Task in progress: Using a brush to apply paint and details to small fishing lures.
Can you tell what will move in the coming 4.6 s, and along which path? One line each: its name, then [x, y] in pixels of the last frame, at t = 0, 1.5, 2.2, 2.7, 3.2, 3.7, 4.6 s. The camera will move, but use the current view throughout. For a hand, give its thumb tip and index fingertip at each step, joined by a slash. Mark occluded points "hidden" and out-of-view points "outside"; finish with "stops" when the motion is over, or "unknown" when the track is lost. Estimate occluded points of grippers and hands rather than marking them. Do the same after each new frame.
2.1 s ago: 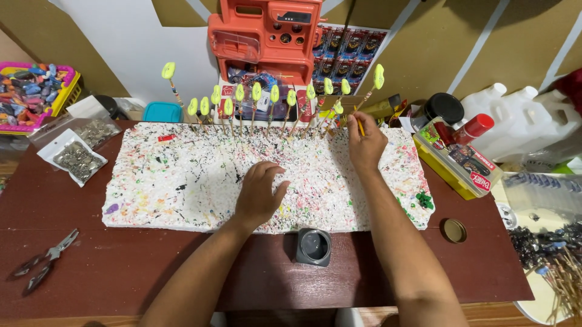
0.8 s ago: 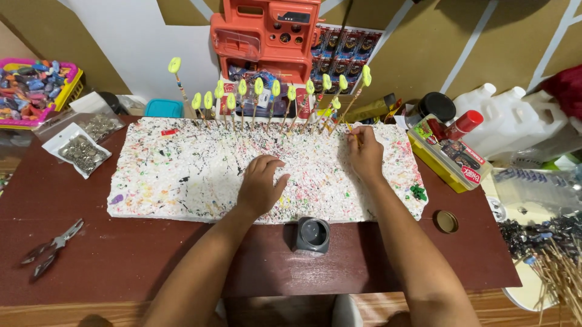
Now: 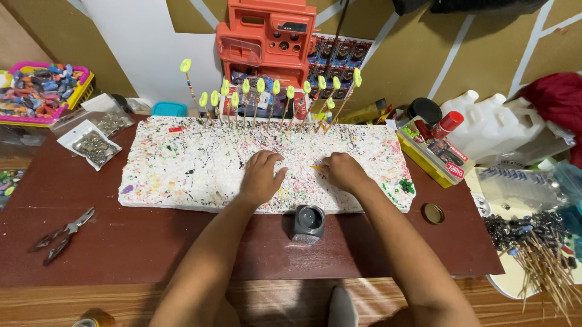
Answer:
thin yellow paintbrush: [319, 167] [331, 171] [467, 255] outside outside outside [289, 200]
neon yellow lure on a stick: hidden hidden outside outside outside outside [242, 181]
left hand: [283, 171]/[280, 160] [263, 161]/[269, 154] [345, 183]/[355, 182] [438, 220]/[441, 216] [461, 226]/[466, 224] [335, 178]/[344, 172] [273, 185]/[283, 175]
right hand: [328, 171]/[326, 171] [333, 166]/[322, 170] [459, 239]/[439, 231] outside outside unknown

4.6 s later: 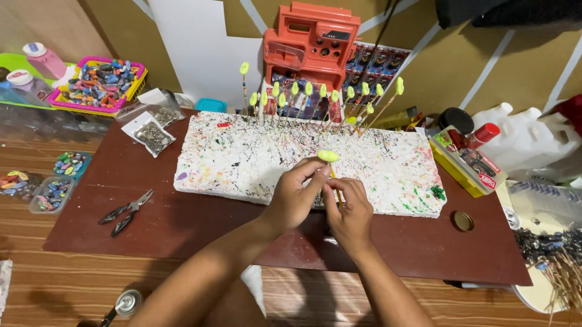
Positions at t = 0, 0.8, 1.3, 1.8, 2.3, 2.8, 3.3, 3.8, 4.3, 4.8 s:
thin yellow paintbrush: [337, 189] [370, 214] [364, 212] [364, 212] [362, 210] [362, 210] [362, 210] [368, 208] [374, 209] [388, 204]
neon yellow lure on a stick: [327, 157] [327, 142] [328, 137] [327, 138] [323, 140] [320, 142] [319, 143] [320, 144] [324, 149] [337, 171]
left hand: [329, 172]/[336, 165] [312, 166]/[324, 165] [310, 164]/[321, 162] [309, 166]/[321, 163] [306, 163]/[320, 162] [306, 166]/[320, 164] [304, 167]/[319, 164] [306, 167]/[320, 164] [309, 169]/[323, 168] [315, 185]/[323, 193]
right hand: [326, 187]/[326, 184] [373, 216]/[365, 211] [363, 216]/[359, 211] [363, 216]/[359, 211] [360, 212]/[356, 209] [359, 212]/[356, 210] [360, 213]/[356, 210] [370, 207]/[363, 205] [380, 204]/[372, 206] [394, 202]/[380, 199]

